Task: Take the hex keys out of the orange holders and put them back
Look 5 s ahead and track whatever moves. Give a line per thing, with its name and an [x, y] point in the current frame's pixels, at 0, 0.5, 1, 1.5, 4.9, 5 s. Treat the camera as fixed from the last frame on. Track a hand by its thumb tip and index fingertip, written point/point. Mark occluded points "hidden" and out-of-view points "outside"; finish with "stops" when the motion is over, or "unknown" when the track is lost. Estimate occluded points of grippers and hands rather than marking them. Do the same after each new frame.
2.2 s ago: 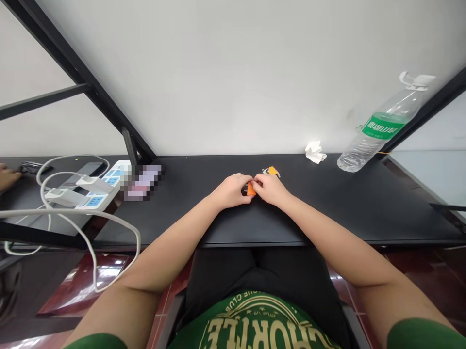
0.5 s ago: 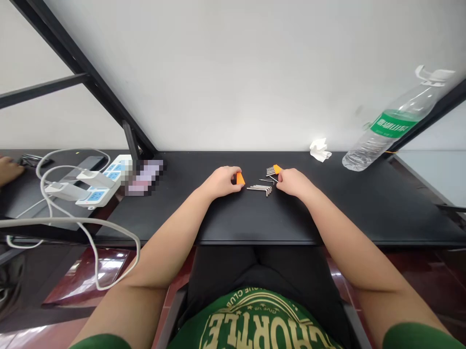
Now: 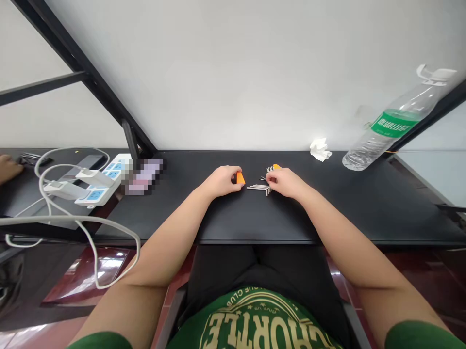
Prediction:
orange hex key holder: [240, 178] [240, 179] [240, 179] [241, 179] [235, 190] [235, 190]
right hand: [272, 182]/[270, 185] [272, 183]/[269, 189] [273, 179]/[268, 183] [279, 178]/[277, 183] [269, 184]/[270, 186] [264, 188]/[264, 189]

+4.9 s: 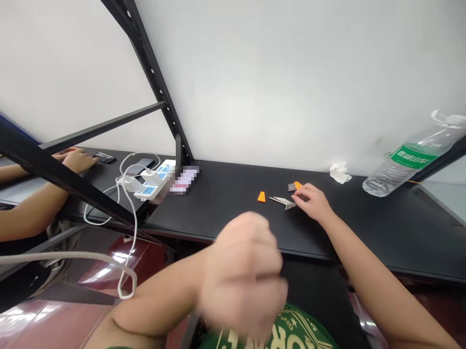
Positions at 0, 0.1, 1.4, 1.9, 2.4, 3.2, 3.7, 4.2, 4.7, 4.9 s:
orange hex key holder: [261, 197] [261, 196] [263, 189] [267, 186] [273, 190] [267, 192] [267, 191] [267, 191] [269, 192] [273, 193]
largest silver hex key: [280, 203] [279, 202] [272, 195] [274, 193] [275, 196] [269, 200] [270, 199] [269, 199] [271, 201] hidden
right hand: [294, 194]/[293, 196] [289, 197]/[288, 198] [283, 198]/[283, 201] [283, 194]/[285, 198] [273, 194]/[274, 191] [290, 197]/[289, 202] [286, 197]/[285, 202] [287, 196]/[286, 202] [281, 196]/[278, 201] [279, 198]/[274, 197]

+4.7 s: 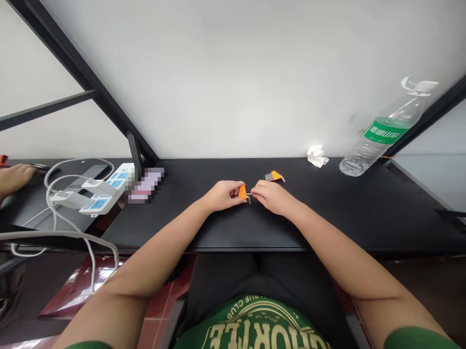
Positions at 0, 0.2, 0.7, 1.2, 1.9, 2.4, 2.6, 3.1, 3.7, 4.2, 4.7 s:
medium silver hex key: hidden hidden [260, 195] [251, 193] hidden hidden hidden hidden hidden hidden hidden
medium silver hex key: hidden hidden hidden hidden [262, 192] [262, 189] [251, 189] [251, 192] hidden hidden hidden
small silver hex key: hidden hidden hidden hidden hidden hidden hidden hidden [264, 192] [253, 191] [253, 191]
right hand: [256, 194]/[253, 200] [253, 197]/[248, 196] [269, 198]/[269, 200] [260, 194]/[259, 198] [270, 192]/[270, 195] [270, 190]/[269, 194] [261, 193]/[259, 196] [254, 193]/[250, 197] [273, 195]/[273, 198] [263, 194]/[263, 197] [261, 192]/[259, 196]

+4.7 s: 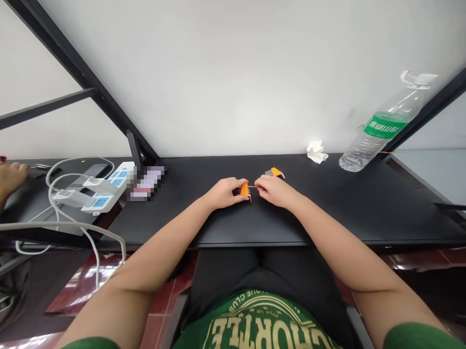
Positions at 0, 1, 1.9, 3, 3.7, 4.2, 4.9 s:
orange hex key holder: [245, 190] [248, 194] [244, 193] [247, 193] stops
left hand: [247, 199]/[250, 185] [252, 202]/[248, 194] [247, 200]/[248, 187] [250, 202]/[251, 189] stops
right hand: [261, 188]/[259, 192] [257, 195]/[252, 191] [267, 195]/[266, 196] [260, 193]/[260, 197] [260, 193]/[261, 199] [260, 194]/[256, 199] [257, 190]/[255, 183]

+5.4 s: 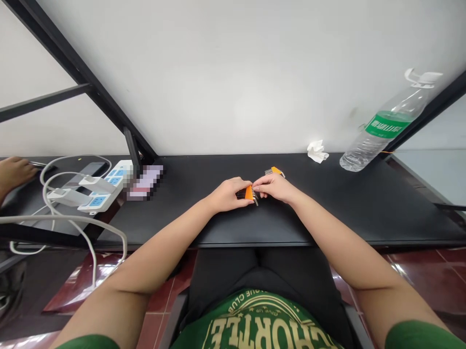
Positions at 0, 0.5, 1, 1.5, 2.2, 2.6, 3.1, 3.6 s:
tiny silver hex key: hidden [267, 185] [260, 192] [253, 188] [253, 188] [253, 188] hidden hidden
left hand: [253, 201]/[254, 190] [247, 200]/[250, 186] [247, 200]/[251, 187] [247, 201]/[252, 188] [247, 201]/[251, 188] [248, 202]/[252, 189] [250, 203]/[248, 196] [243, 198]/[246, 185]
right hand: [252, 190]/[251, 190] [271, 188]/[271, 187] [266, 197]/[266, 196] [260, 192]/[260, 195] [261, 190]/[261, 194] [259, 187]/[256, 193] [256, 190]/[250, 192] [279, 178]/[277, 173]

